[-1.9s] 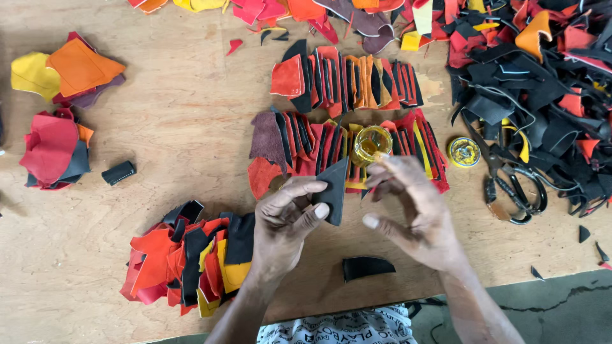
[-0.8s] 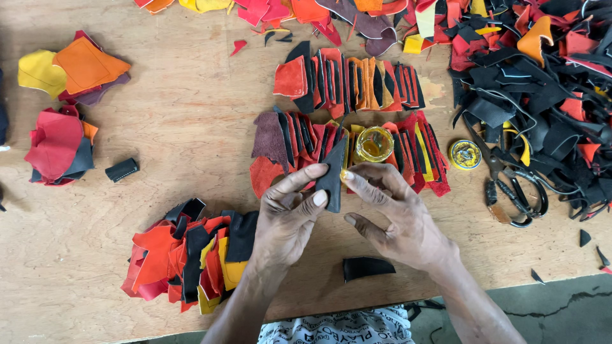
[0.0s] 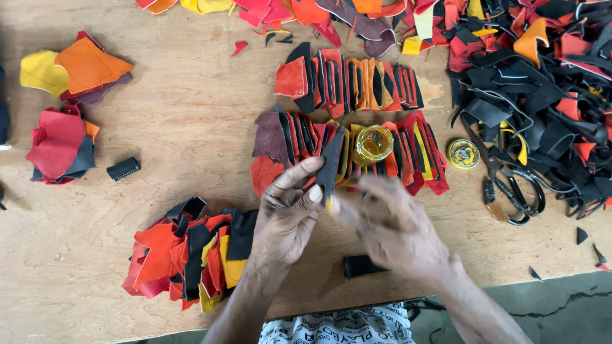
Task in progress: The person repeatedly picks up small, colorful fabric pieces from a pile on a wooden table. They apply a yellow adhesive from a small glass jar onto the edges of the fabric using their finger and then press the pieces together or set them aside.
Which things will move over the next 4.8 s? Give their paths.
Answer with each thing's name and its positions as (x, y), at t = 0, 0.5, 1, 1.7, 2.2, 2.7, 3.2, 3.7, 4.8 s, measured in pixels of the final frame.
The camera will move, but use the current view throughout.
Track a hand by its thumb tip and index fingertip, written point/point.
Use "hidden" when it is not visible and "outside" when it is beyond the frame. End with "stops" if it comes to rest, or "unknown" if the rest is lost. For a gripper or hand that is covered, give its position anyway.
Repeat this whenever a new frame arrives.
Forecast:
black triangular leather piece: (330, 167) (338, 186) (341, 185) (340, 192) (294, 89) (295, 83) stops
black rectangular leather piece: (241, 234) (241, 234) (241, 234) (241, 234) (241, 234) (241, 234) (241, 234) (241, 234) (261, 235)
left hand: (315, 195)/(315, 164) (325, 206)/(327, 173) (327, 206)/(328, 172) (321, 214)/(335, 191) (289, 110)/(291, 93) (294, 94)/(296, 81) (290, 97)/(290, 73) (274, 164)/(273, 135) (249, 259)/(243, 228)
right hand: (361, 218)/(336, 206) (382, 179)/(361, 152) (370, 179)/(357, 147) (374, 199)/(377, 164) (354, 174)/(362, 120) (360, 168)/(374, 114) (350, 177)/(360, 124) (309, 210)/(315, 150) (275, 225)/(261, 177)

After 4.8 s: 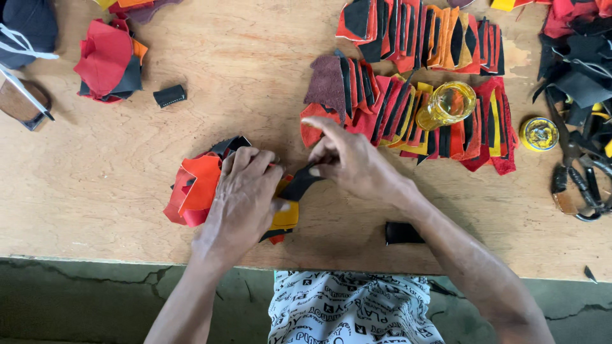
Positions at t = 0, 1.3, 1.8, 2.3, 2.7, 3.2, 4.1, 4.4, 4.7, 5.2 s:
yellow square leather piece: (285, 214) (354, 166) (366, 155) (367, 154) (362, 166) (365, 177) (378, 151) (396, 148) (398, 148) (390, 141)
black rectangular leather piece: (300, 183) (401, 154) (416, 139) (414, 142) (400, 179) stops
left hand: (284, 205)/(281, 172) (381, 143)/(363, 126) (376, 138)/(376, 100) (386, 135)/(381, 99) (385, 153)/(384, 130) (364, 166)/(376, 136) (379, 147)/(378, 130) (391, 160)/(394, 125) (393, 162)/(396, 125) (386, 152)/(390, 117)
right hand: (313, 175)/(306, 120) (427, 130)/(448, 44) (431, 134)/(468, 57) (431, 138)/(465, 67) (467, 152)/(510, 78) (461, 145)/(457, 96) (531, 121)/(601, 76) (412, 194)/(442, 115) (405, 196)/(430, 112) (400, 201)/(418, 128)

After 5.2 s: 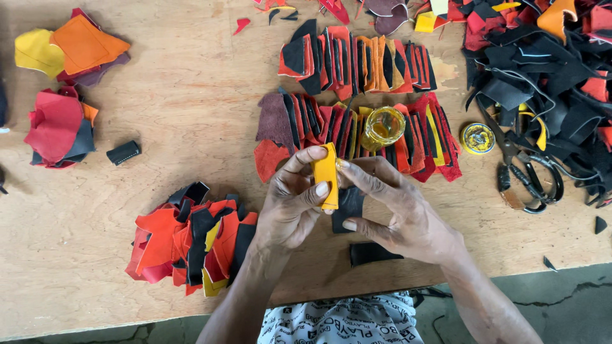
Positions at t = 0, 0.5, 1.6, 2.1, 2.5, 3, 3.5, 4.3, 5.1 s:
yellow square leather piece: (326, 177) (320, 171) (318, 175) (322, 166) (280, 70) (284, 59) (286, 48) stops
black rectangular leather piece: (348, 209) (348, 209) (348, 209) (348, 209) (348, 209) (348, 209) (348, 209) (352, 218) (327, 161)
left hand: (324, 187)/(325, 153) (314, 179)/(317, 147) (318, 180)/(314, 148) (315, 195)/(308, 187) (284, 110)/(282, 91) (288, 77)/(286, 60) (284, 92)/(289, 69) (344, 217)/(347, 202) (321, 181)/(330, 165)
right hand: (346, 231)/(342, 164) (351, 229)/(333, 197) (365, 195)/(328, 170) (385, 197)/(391, 167) (382, 158)/(392, 106) (391, 154)/(398, 111) (402, 170)/(403, 128) (413, 160)/(387, 124) (416, 161)/(400, 130)

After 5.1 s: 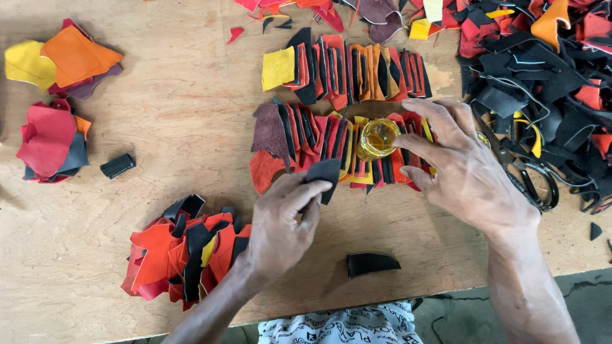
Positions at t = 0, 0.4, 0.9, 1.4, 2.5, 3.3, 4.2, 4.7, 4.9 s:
black rectangular leather piece: (321, 179) (319, 185) (330, 189) (330, 189) (314, 176) (311, 171) (320, 192) (312, 179) (309, 176)
left hand: (317, 196)/(325, 181) (331, 196)/(327, 177) (335, 207)/(332, 169) (337, 209)/(332, 167) (321, 203)/(314, 148) (317, 196)/(308, 145) (318, 213)/(319, 165) (314, 201)/(311, 154) (313, 196)/(303, 143)
right hand: (411, 175)/(394, 145) (430, 173)/(452, 129) (350, 237)/(361, 162) (345, 238)/(352, 159) (364, 204)/(343, 196) (352, 224)/(334, 226) (378, 173)/(343, 151) (364, 222)/(332, 214) (357, 235)/(323, 229)

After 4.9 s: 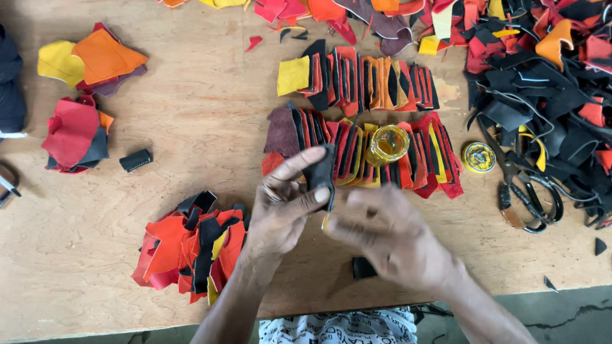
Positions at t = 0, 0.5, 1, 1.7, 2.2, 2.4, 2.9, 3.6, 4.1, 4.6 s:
black rectangular leather piece: (321, 177) (341, 213) (351, 202) (278, 87) (286, 83) (289, 83) (296, 78) stops
pile of red, black and yellow leather pieces: (189, 247) (189, 247) (189, 247) (189, 247) (189, 247) (189, 247) (189, 247) (189, 247) (220, 240) (259, 237)
orange-red notched leather piece: (232, 246) (232, 246) (232, 246) (232, 246) (232, 246) (232, 246) (232, 246) (232, 246) (247, 240) (290, 234)
black tapered four-sided leather piece: (251, 250) (251, 250) (251, 250) (251, 250) (251, 250) (251, 250) (251, 250) (251, 250) (256, 255) (299, 247)
left hand: (325, 196)/(316, 146) (350, 238)/(345, 235) (351, 210)/(331, 168) (280, 94)/(288, 68) (289, 87)/(292, 70) (291, 86)/(293, 70) (286, 80)/(301, 48) (199, 229)/(150, 200) (210, 234)/(177, 210) (260, 239)/(211, 209)
right hand: (365, 236)/(333, 227) (382, 220)/(384, 141) (364, 206)/(384, 144) (386, 202)/(407, 140) (405, 200)/(419, 149) (400, 205)/(414, 152) (379, 206)/(395, 156) (261, 263)/(267, 195) (277, 250)/(274, 191) (307, 236)/(314, 175)

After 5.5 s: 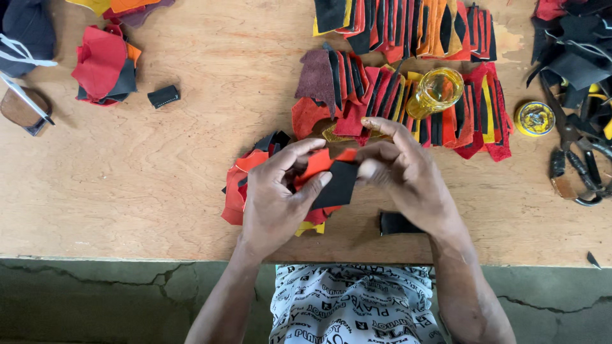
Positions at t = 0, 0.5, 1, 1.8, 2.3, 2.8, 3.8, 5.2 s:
orange-red notched leather piece: (317, 167) (333, 167) (363, 156) (363, 138) (363, 138) (373, 140) (364, 129) (365, 134)
black tapered four-sided leather piece: (337, 184) (380, 172) (397, 173) (387, 168) stops
left hand: (326, 180)/(320, 143) (323, 150)/(325, 125) (351, 137)/(357, 117) (361, 151)/(357, 119) (365, 151)/(360, 125) (366, 148)/(365, 114) (356, 137)/(359, 100) (358, 143)/(359, 103)
right hand: (363, 169)/(368, 120) (394, 161)/(410, 106) (411, 162)/(434, 115) (465, 134)/(444, 102) (466, 136)/(455, 98) (406, 182)/(424, 91) (396, 186)/(396, 135) (407, 180)/(376, 144)

